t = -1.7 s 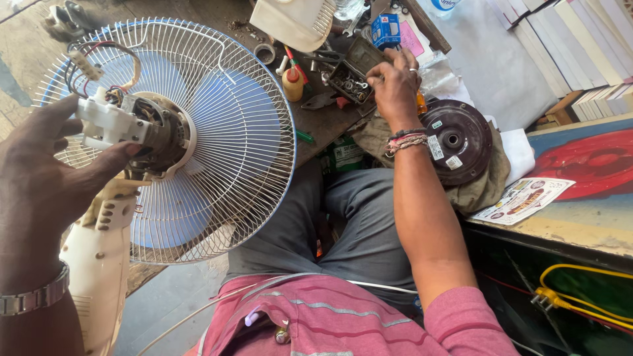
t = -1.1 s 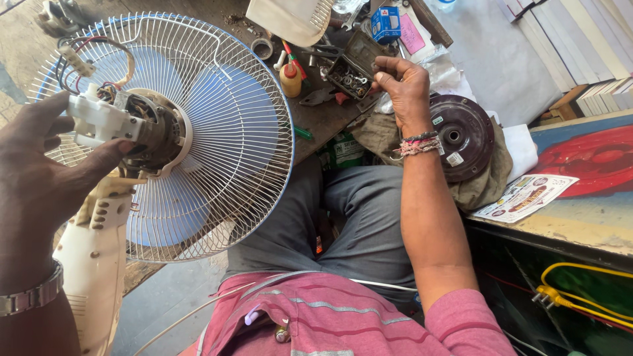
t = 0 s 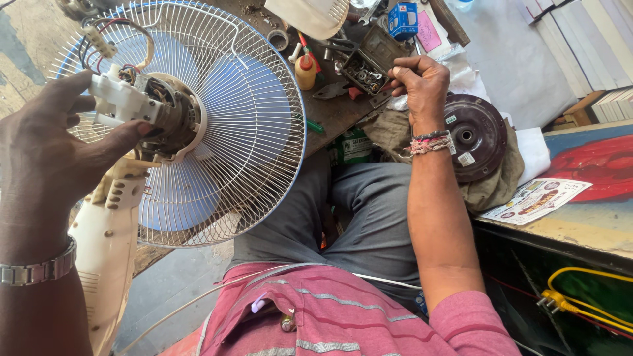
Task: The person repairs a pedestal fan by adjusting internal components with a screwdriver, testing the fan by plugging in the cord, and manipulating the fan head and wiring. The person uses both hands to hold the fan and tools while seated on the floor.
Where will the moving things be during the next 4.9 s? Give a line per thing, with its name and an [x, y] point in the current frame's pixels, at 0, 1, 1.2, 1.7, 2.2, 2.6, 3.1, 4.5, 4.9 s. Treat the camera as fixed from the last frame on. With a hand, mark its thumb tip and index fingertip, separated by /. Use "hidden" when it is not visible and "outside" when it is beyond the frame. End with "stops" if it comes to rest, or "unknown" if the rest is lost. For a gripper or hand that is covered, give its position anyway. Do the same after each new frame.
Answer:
pedestal fan with blue blades: [182, 123] [160, 133] [161, 138] [159, 143] [159, 143] [157, 143] [155, 143] [171, 125] [164, 133]
orange-handled screwdriver: [417, 46] [417, 46] [417, 46] [417, 46] [417, 46] [417, 46] [417, 46] [423, 74] [380, 44]
small metal screw: [390, 71] [225, 109] [186, 102] [170, 106] [170, 114] [170, 116] [170, 115] hidden hidden
left hand: [144, 131]/[90, 77] [153, 117]/[102, 90] [152, 93]/[111, 105] [147, 85]/[117, 104] [150, 85]/[121, 107] [151, 85]/[120, 110] [152, 87]/[118, 109] [123, 96]/[107, 76] [133, 92]/[122, 84]
right hand: [397, 68]/[396, 62] [229, 109]/[230, 101] [189, 107]/[188, 98] [173, 110]/[180, 107] [176, 119]/[179, 106] [177, 121]/[181, 109] [179, 118]/[183, 108] [421, 82]/[435, 73] [379, 47]/[403, 14]

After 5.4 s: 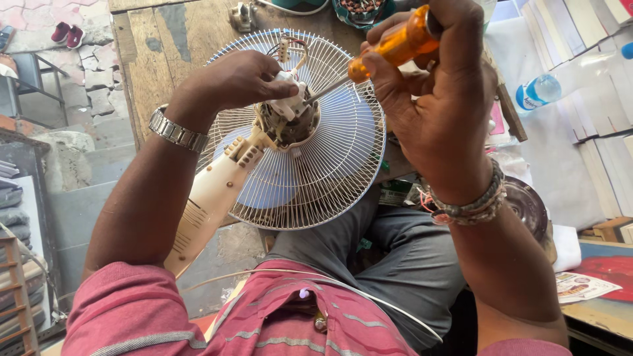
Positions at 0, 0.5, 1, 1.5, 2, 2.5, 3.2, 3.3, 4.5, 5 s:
orange-handled screwdriver: [381, 56] [385, 52] [515, 143] [528, 168] [524, 169] [532, 165] [388, 68] [383, 68] [323, 18] [313, 13]
left hand: [295, 91]/[275, 92] [295, 90]/[273, 92] [287, 89]/[275, 76] [282, 89]/[265, 88] [282, 89]/[266, 88] [284, 91]/[269, 84] [294, 90]/[281, 85] [294, 90]/[281, 84] [297, 93]/[281, 75] [296, 94]/[282, 89]
right hand: [373, 57]/[416, 6] [380, 54]/[420, 13] [525, 132]/[570, 127] [540, 167]/[572, 172] [536, 169]/[569, 173] [546, 168]/[589, 169] [381, 69]/[427, 23] [378, 70]/[423, 25] [297, 40]/outside [298, 41]/outside

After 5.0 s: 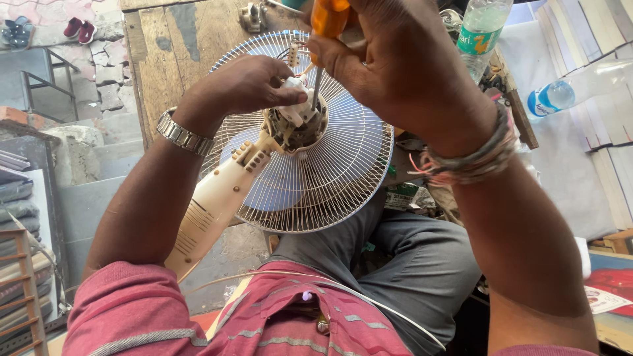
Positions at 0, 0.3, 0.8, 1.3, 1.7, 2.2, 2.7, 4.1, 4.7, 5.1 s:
orange-handled screwdriver: [325, 30] [332, 27] [340, 23] [355, 40] [348, 40] [350, 43] [341, 42] [323, 34] [320, 41] [320, 40]
right hand: [308, 50]/outside [316, 43]/outside [311, 42]/outside [338, 57]/outside [336, 58]/outside [336, 63]/outside [319, 64]/outside [288, 72]/outside [302, 70]/outside [300, 66]/outside

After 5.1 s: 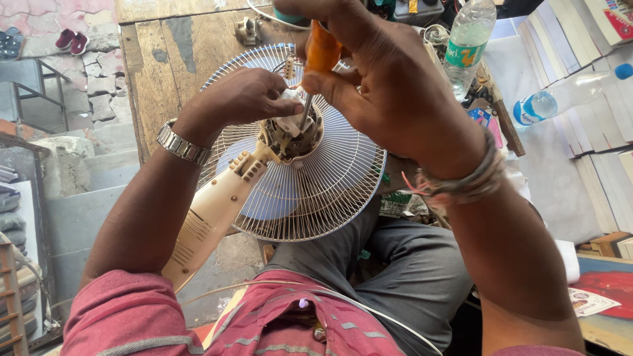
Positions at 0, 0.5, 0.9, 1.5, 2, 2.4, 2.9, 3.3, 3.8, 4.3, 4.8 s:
pedestal fan with blue blades: [292, 138] [291, 139] [291, 139] [309, 139] [324, 139] [331, 147] [536, 289] stops
orange-handled screwdriver: [320, 56] [322, 64] [324, 62] [484, 180] [396, 169] [386, 180] stops
white power cord: [316, 288] [316, 288] [316, 288] [316, 288] [316, 288] [316, 288] [350, 311] [342, 302] [341, 332] [432, 330] [397, 248]
left hand: [300, 109]/[278, 110] [302, 109]/[281, 109] [299, 108]/[277, 110] [293, 103]/[276, 103] [290, 104]/[269, 105] [271, 103]/[266, 86] [406, 269]/[422, 255] [394, 273]/[409, 255] [381, 251]/[401, 234] outside/[432, 350] [443, 261]/[449, 276]
right hand: [300, 79]/[296, 9] [298, 88]/[300, 13] [307, 83]/[315, 11] [474, 174]/[505, 163] [402, 186]/[400, 179] [387, 225]/[388, 216] [456, 339]/[456, 342] [424, 310]/[417, 313] outside outside [403, 352]/[405, 325]

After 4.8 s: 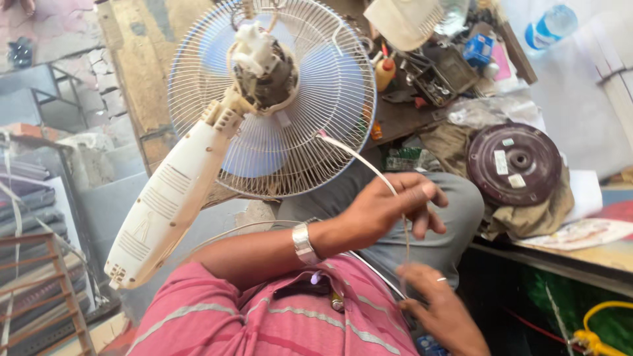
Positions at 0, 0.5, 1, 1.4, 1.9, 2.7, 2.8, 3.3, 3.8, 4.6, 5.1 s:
white power cord: [394, 193] [461, 246] outside outside outside outside outside outside outside outside [301, 225]
left hand: [429, 191]/[438, 207] [421, 275]/[429, 245] [389, 246]/[412, 225] [381, 233]/[399, 216] [384, 240]/[402, 221] [381, 237]/[396, 217] [381, 238]/[396, 220] [376, 238]/[391, 222] [369, 234]/[386, 220] [368, 235]/[383, 218] [389, 258]/[409, 241]
right hand: [404, 292]/[406, 266] [438, 248]/[438, 227] outside outside outside outside outside outside outside outside unknown

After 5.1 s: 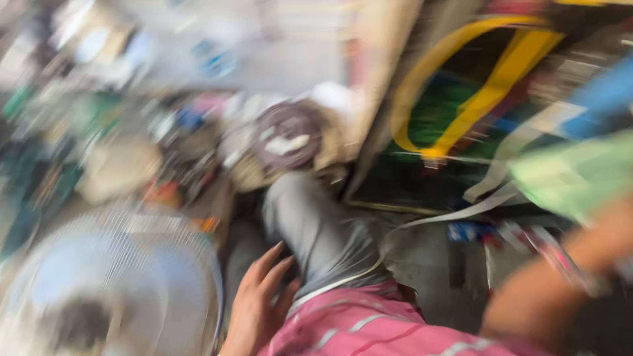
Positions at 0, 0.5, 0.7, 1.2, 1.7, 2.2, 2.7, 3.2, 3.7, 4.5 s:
left hand: [294, 288]/[286, 265] [267, 308]/[260, 298] [263, 304]/[258, 304] [260, 300]/[254, 296] [240, 288]/[230, 300] [177, 288]/[164, 287] stops

